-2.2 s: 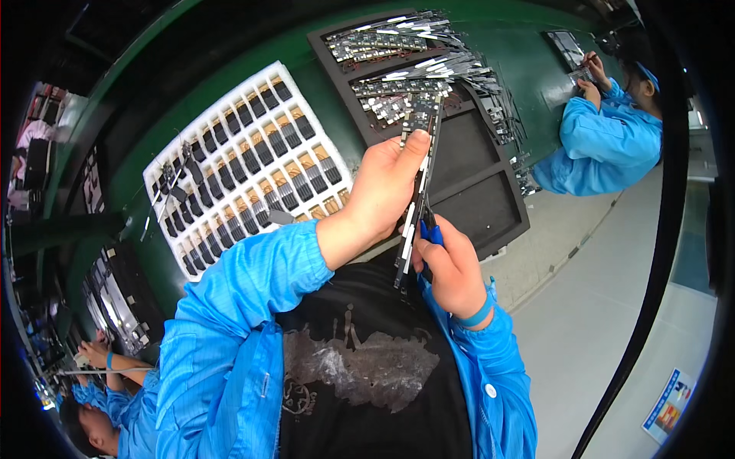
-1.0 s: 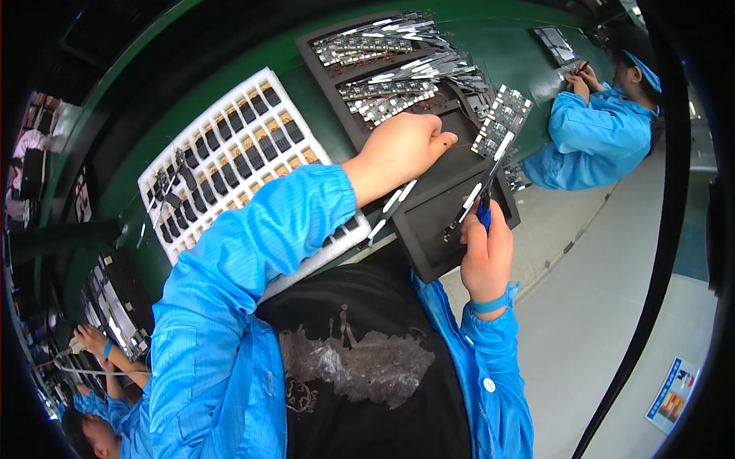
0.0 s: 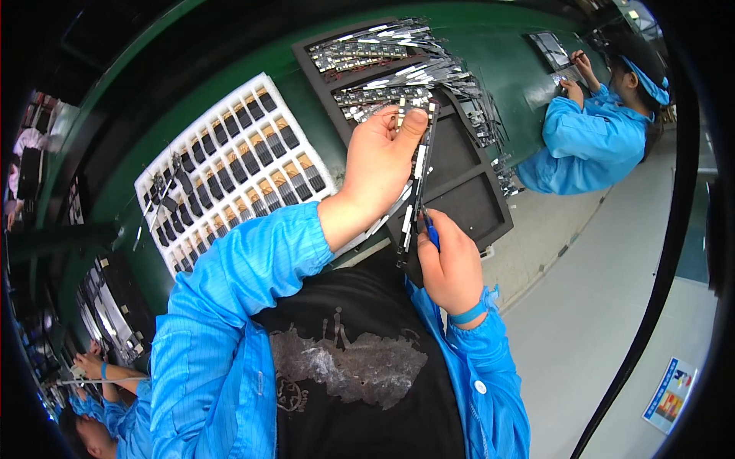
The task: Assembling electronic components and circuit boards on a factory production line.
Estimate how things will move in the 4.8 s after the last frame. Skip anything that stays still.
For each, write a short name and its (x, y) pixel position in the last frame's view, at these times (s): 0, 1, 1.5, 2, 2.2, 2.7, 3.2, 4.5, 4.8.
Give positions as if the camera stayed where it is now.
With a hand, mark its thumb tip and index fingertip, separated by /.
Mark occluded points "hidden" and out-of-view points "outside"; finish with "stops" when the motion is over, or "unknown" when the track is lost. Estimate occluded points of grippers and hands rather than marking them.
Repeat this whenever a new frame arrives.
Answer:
blue-handled cutters: (431, 232) (435, 217) (434, 217) (432, 224) (437, 219) (469, 222) (457, 228) (437, 223) (438, 226)
bunch of circuit boards with ribbon cables: (416, 120) (416, 134) (418, 137) (432, 150) (434, 144) (490, 149) (463, 157) (431, 180) (429, 182)
left hand: (422, 107)/(429, 123) (430, 132)/(419, 144) (431, 135)/(410, 152) (429, 124)/(428, 158) (431, 123)/(431, 160) (451, 165)/(418, 169) (424, 123)/(428, 131) (433, 139)/(428, 176) (427, 133)/(434, 170)
right hand: (431, 231)/(428, 212) (423, 223)/(440, 177) (424, 220)/(434, 187) (424, 230)/(415, 224) (425, 230)/(409, 224) (463, 222)/(451, 212) (451, 234)/(439, 219) (435, 236)/(421, 230) (438, 241)/(413, 224)

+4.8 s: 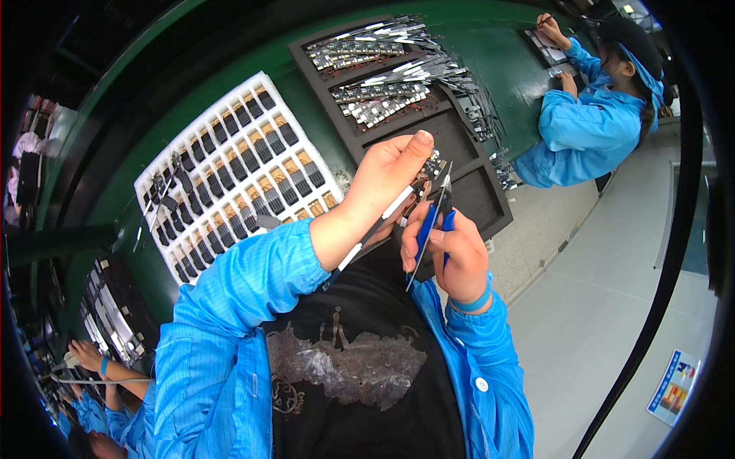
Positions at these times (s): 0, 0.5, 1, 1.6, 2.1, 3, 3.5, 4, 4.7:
blue-handled cutters: (438, 215) (520, 108) (512, 98) (453, 156) (438, 156) stops
bunch of circuit boards with ribbon cables: (427, 172) (363, 163) (316, 172) (363, 205) (368, 210) (367, 203) (368, 212) (307, 188) (306, 188)
left hand: (423, 123)/(431, 160) (351, 119)/(366, 155) (297, 130)/(311, 170) (368, 167)/(355, 199) (369, 182)/(353, 174) (281, 168)/(342, 147) (379, 218)/(413, 203) (316, 183)/(352, 216) (314, 183)/(352, 218)
right hand: (438, 231)/(413, 216) (517, 117)/(508, 122) (513, 105)/(518, 100) (456, 156)/(465, 143) (390, 202)/(388, 210) (390, 206)/(400, 203) (388, 226)/(397, 219) (439, 165)/(446, 159) (440, 154)/(448, 150)

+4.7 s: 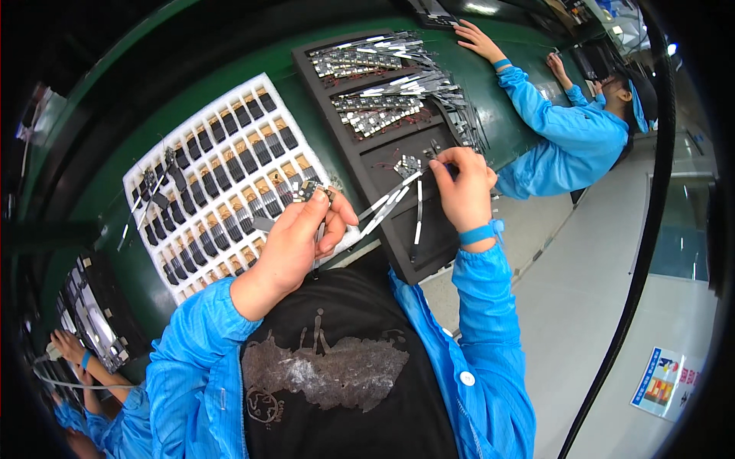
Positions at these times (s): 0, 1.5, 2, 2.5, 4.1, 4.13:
bunch of circuit boards with ribbon cables: (310, 192) (310, 190) (339, 192) (346, 217) (327, 229) (327, 228)
small circuit board with ribbon cable: (417, 165) (418, 165) (427, 208) (373, 218) hidden hidden
left hand: (319, 187)/(352, 223) (321, 184)/(348, 220) (353, 193)/(378, 216) (365, 226)/(370, 268) (350, 242)/(353, 266) (346, 241)/(352, 264)
right hand: (432, 166)/(439, 163) (419, 168)/(423, 157) (430, 226)/(442, 202) (379, 232)/(387, 217) (378, 230)/(385, 213) (395, 212)/(403, 196)

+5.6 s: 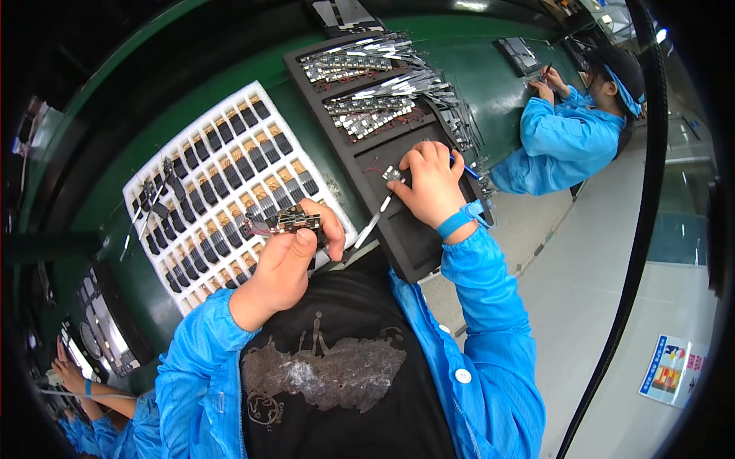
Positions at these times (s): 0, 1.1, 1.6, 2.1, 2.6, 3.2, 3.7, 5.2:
bunch of circuit boards with ribbon cables: hidden (306, 239) (300, 269) (277, 273) (277, 294) (261, 293) (253, 297) (259, 299)
small circuit board with ribbon cable: (394, 177) (334, 297) hidden hidden hidden hidden hidden hidden
right hand: (398, 183)/(409, 169) (348, 302)/(360, 282) (325, 288)/(331, 267) (302, 287)/(270, 261) (293, 301)/(268, 278) (280, 288)/(282, 287) (275, 305)/(267, 300) (272, 306)/(257, 284)

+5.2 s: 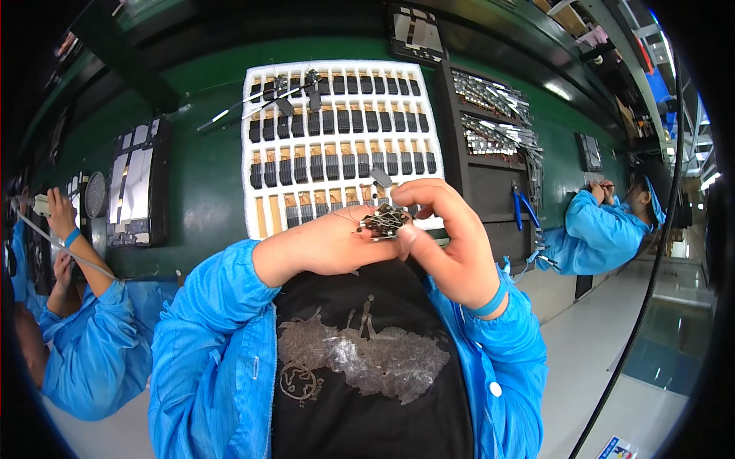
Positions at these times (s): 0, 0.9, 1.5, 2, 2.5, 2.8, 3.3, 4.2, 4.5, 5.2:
bunch of circuit boards with ribbon cables: (385, 221) (374, 242) (180, 235) (222, 178) (254, 152) (270, 157) (296, 164) stops
short black flex cable: (381, 178) (381, 178) (381, 178) (381, 177) (378, 186) (376, 193) (388, 186) (339, 175) (336, 181) (336, 185)
left hand: (404, 253)/(402, 255) (380, 265)/(388, 239) (201, 245)/(223, 262) (231, 184)/(255, 205) (270, 158)/(292, 170) (289, 163)/(310, 167) (325, 174)/(339, 167) (328, 180)/(330, 178) stops
right hand: (408, 229)/(407, 202) (374, 260)/(370, 236) (431, 214)/(421, 192) (378, 184)/(384, 165) (380, 184)/(381, 179) (382, 186)/(381, 185) (374, 188)/(375, 183) (345, 198)/(351, 176) (348, 202)/(351, 177) (343, 205)/(350, 181)

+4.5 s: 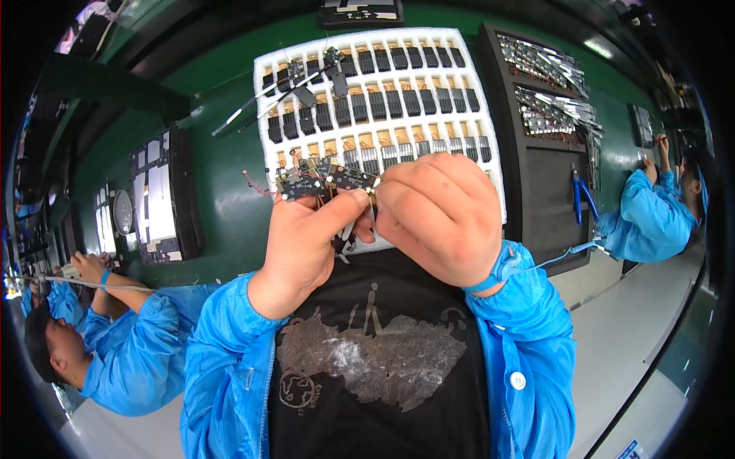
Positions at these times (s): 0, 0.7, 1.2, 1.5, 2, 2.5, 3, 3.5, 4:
short black flex cable: (373, 197) (372, 201) (375, 210) (376, 212) (375, 213) (377, 214) (378, 217) stops
left hand: (359, 193)/(365, 190) (362, 197)/(368, 188) (363, 199)/(368, 191) (364, 201)/(369, 195) (364, 201)/(370, 193) (362, 202)/(374, 190) (366, 204)/(369, 194) (372, 212)/(375, 198) (368, 212)/(370, 199)
right hand: (389, 218)/(391, 194) (383, 221)/(389, 198) (388, 210)/(391, 194) (390, 213)/(392, 195) (391, 217)/(388, 196) (399, 204)/(392, 198) (401, 208)/(395, 204) (402, 216)/(399, 211) (396, 219)/(396, 214)

